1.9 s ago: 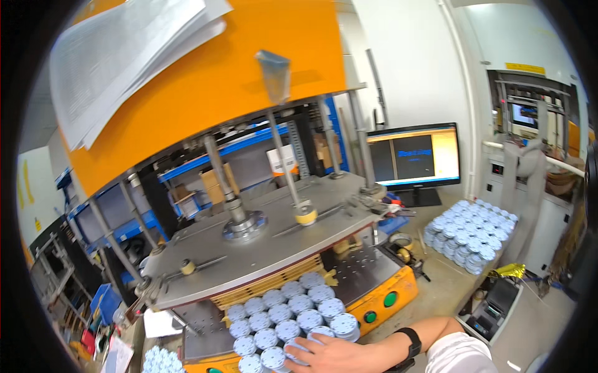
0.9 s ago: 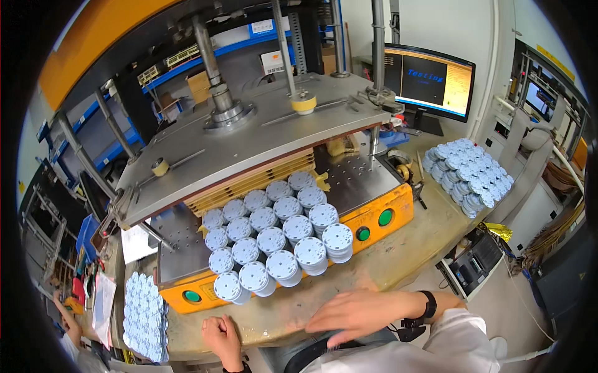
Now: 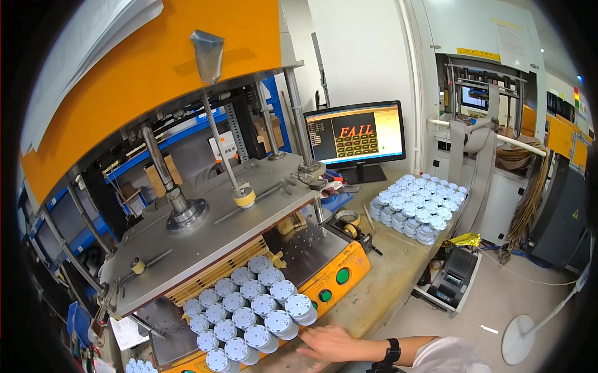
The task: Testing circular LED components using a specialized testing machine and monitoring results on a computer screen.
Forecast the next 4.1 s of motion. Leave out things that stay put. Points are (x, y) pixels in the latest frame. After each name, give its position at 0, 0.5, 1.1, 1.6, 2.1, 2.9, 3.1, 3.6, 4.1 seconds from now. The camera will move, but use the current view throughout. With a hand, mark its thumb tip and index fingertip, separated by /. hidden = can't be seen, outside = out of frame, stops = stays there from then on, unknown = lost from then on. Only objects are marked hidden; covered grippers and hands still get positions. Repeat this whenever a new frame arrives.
right hand: (301, 350)/(300, 330) (301, 354)/(299, 337) (317, 346)/(311, 330) (309, 346)/(306, 325) (308, 348)/(304, 326) (308, 350)/(301, 323) (308, 350)/(302, 323) (315, 357)/(303, 338) (318, 369)/(317, 353)

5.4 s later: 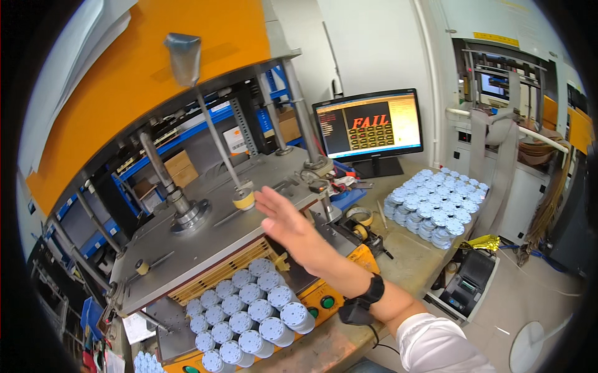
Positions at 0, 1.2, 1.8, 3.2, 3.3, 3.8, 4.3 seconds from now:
panel of pale blue round LED boards: hidden (216, 246) (216, 246) (189, 263) (189, 263) hidden hidden
left hand: outside (205, 241)/(196, 230) (204, 243)/(194, 229) outside outside outside outside
right hand: (267, 217)/(260, 192) (262, 362)/(240, 337) (263, 361)/(240, 338) (268, 357)/(241, 336) (271, 359)/(242, 336) (273, 363)/(240, 336) (276, 362)/(237, 338)

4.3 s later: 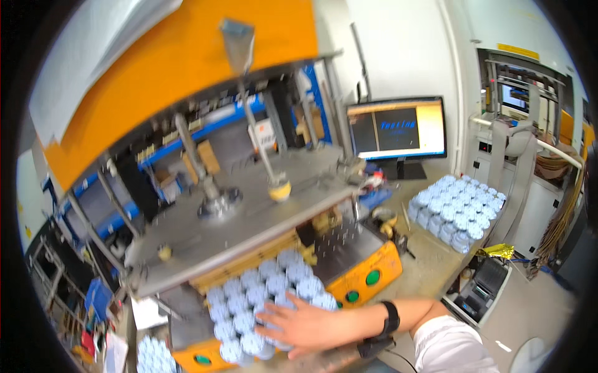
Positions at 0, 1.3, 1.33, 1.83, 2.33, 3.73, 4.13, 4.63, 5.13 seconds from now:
left hand: outside outside/(226, 370) outside/(225, 370) outside outside (217, 243)/(205, 229) (217, 238)/(210, 223) (216, 242)/(208, 224) (206, 269)/(196, 248)
right hand: (293, 354)/(256, 326) (313, 343)/(317, 335) (313, 351)/(318, 343) outside (287, 309)/(293, 310) (274, 347)/(260, 313) (275, 346)/(262, 313) (274, 347)/(263, 316) (277, 345)/(266, 316)

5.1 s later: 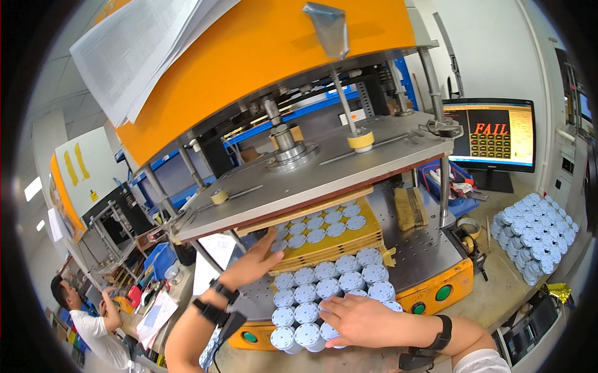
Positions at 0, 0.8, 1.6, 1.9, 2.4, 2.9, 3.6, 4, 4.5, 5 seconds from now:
left hand: (280, 257)/(274, 234) (273, 359)/(265, 354) (268, 362)/(260, 363) (265, 355)/(262, 360) (270, 362)/(265, 367) (268, 358)/(263, 363) (270, 358)/(265, 363) (271, 360)/(265, 366) outside/(271, 372) (300, 243)/(289, 221)
right hand: (328, 344)/(328, 313) (328, 356)/(323, 325) (326, 362)/(318, 333) (336, 358)/(321, 324) (364, 347)/(372, 342) (361, 341)/(369, 335) (363, 362)/(365, 354) (335, 359)/(333, 336) (349, 341)/(342, 308) (353, 338)/(344, 305)

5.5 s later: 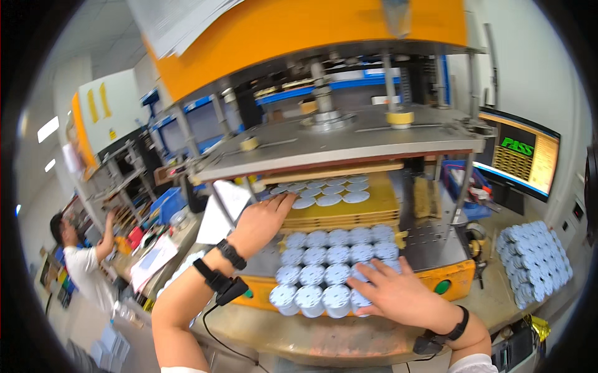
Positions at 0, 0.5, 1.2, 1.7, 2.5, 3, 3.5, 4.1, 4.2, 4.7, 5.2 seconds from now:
panel of pale blue round LED boards: (316, 192) (187, 277) stops
panel of pale blue round LED boards: (338, 264) (331, 265) (338, 191) (337, 186) (335, 188) (335, 191) (329, 190) hidden hidden hidden hidden
left hand: (277, 214)/(292, 195) (178, 299)/(177, 286) (267, 329)/(266, 322) (268, 329)/(268, 324) (268, 329)/(268, 325) (267, 329)/(267, 325) (271, 326)/(260, 316) (294, 337)/(295, 318) (278, 339)/(280, 319) (311, 356)/(321, 350) (301, 353)/(311, 350)
right hand: (359, 315)/(352, 282) (376, 298)/(368, 273) (362, 212)/(351, 196) (360, 203)/(350, 190) (362, 205)/(352, 193) (359, 207)/(350, 195) (349, 334)/(336, 304) outside outside outside outside

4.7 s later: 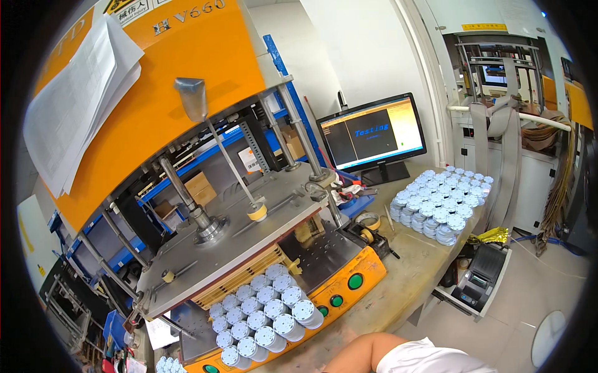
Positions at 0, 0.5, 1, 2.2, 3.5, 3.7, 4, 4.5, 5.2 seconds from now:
panel of pale blue round LED boards: hidden hidden hidden (207, 268) outside stops
panel of pale blue round LED boards: (254, 312) (254, 312) (254, 312) (254, 312) (228, 269) (231, 251) (230, 249) (231, 251) (233, 253)
left hand: outside outside outside (190, 301)/(193, 280) outside stops
right hand: outside outside outside (300, 336)/(275, 315) (272, 278)/(249, 268) (256, 259)/(242, 248) (251, 255)/(240, 247) unknown

